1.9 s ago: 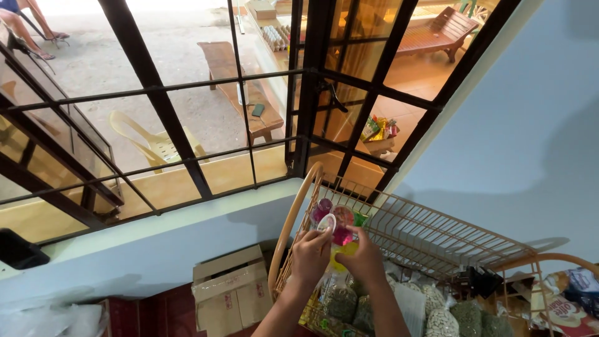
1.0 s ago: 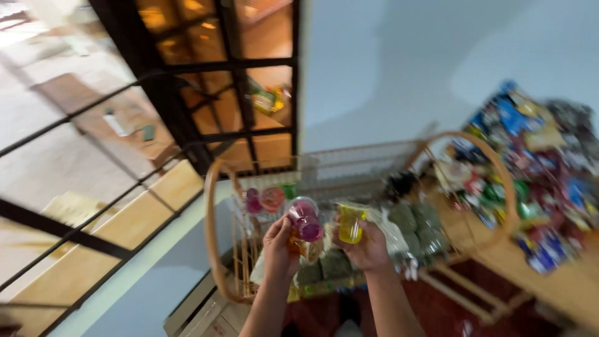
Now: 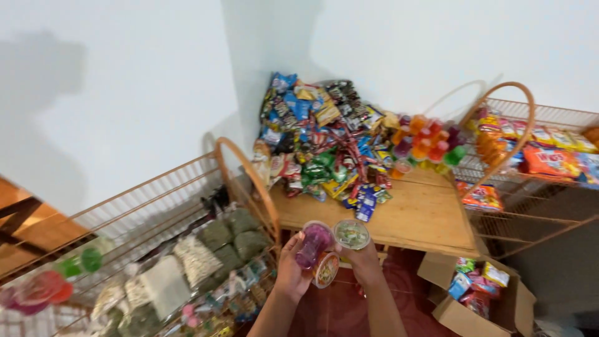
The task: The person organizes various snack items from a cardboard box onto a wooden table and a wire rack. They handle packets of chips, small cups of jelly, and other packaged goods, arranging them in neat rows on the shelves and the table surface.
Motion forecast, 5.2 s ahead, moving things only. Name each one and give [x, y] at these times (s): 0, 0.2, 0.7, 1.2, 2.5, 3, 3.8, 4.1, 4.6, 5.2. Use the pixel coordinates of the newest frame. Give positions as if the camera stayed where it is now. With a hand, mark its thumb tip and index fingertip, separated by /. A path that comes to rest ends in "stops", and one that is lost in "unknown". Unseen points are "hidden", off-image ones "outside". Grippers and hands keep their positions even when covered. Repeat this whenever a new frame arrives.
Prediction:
yellow jelly cup: [351, 236] [384, 229] [444, 194] [453, 157] [449, 139] stops
purple jelly cup: [314, 244] [346, 234] [403, 185] [409, 146] [432, 134] [476, 147] [463, 148] [464, 147] [471, 137] [471, 137]
orange jelly cup: [324, 269] [366, 251] [425, 190] [427, 140] [463, 124] [482, 146] [466, 150] [459, 153] [483, 138] [492, 143]
left hand: [303, 234]/[311, 233] [336, 222]/[345, 223] [404, 180]/[408, 179] [408, 142]/[411, 142] [426, 133]/[428, 131] [453, 151]/[455, 155] [436, 163]/[445, 165] [431, 164]/[441, 165] [447, 157]/[458, 162] [439, 159]/[445, 169]
right hand: [337, 245]/[345, 224] [367, 238]/[373, 219] [428, 201]/[432, 195] [437, 163]/[451, 161] [447, 157]/[449, 153] [484, 138]/[467, 139] [456, 153]/[470, 142] [459, 153]/[471, 145] [465, 162]/[460, 149] [469, 163]/[489, 159]

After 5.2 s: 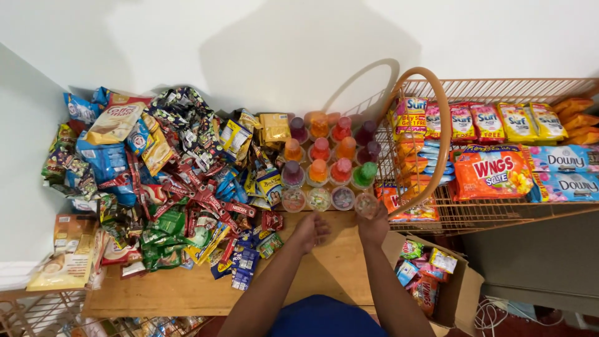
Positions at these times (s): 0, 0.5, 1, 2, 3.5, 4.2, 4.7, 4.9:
left hand: [316, 210]/[327, 221] [313, 205]/[320, 210] [298, 205]/[300, 206] [269, 233]/[273, 231] outside outside outside outside
right hand: [357, 211]/[382, 201] [352, 214]/[364, 209] [324, 211]/[322, 211] [288, 224]/[285, 227] outside outside outside outside

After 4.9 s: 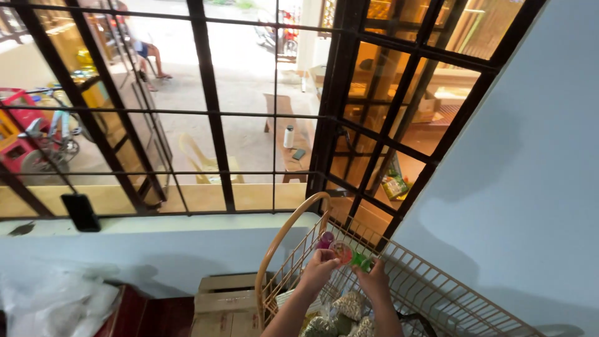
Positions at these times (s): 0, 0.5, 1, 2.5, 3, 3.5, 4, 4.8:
red jelly cup: [341, 254] [315, 224] [322, 234] [345, 251] [342, 265] hidden hidden outside
green jelly cup: [363, 262] [341, 233] [342, 230] [361, 229] [362, 243] outside outside outside
purple jelly cup: [326, 241] [326, 241] [326, 241] [333, 234] [356, 269] outside outside outside
left hand: [337, 259]/[334, 254] [324, 237]/[310, 221] [329, 240]/[323, 226] [326, 234]/[337, 217] [331, 236]/[337, 239] outside outside outside
right hand: [353, 266]/[376, 260] [335, 241]/[355, 236] [344, 234]/[358, 219] [347, 247]/[351, 241] [347, 259]/[353, 257] outside outside outside

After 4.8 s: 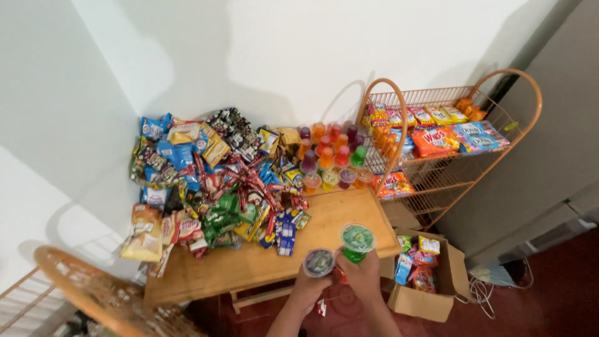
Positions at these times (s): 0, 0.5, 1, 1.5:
red jelly cup: [343, 274] [354, 198] [357, 166] [349, 166]
green jelly cup: [357, 242] [366, 174] [359, 146] [349, 145]
purple jelly cup: [319, 264] [329, 195] [314, 151] [313, 147]
left hand: [334, 279]/[330, 257] [331, 203]/[324, 191] [318, 152]/[310, 150] [323, 152]/[304, 143]
right hand: [337, 255]/[339, 251] [351, 184]/[357, 179] [352, 154]/[356, 144] [345, 154]/[345, 144]

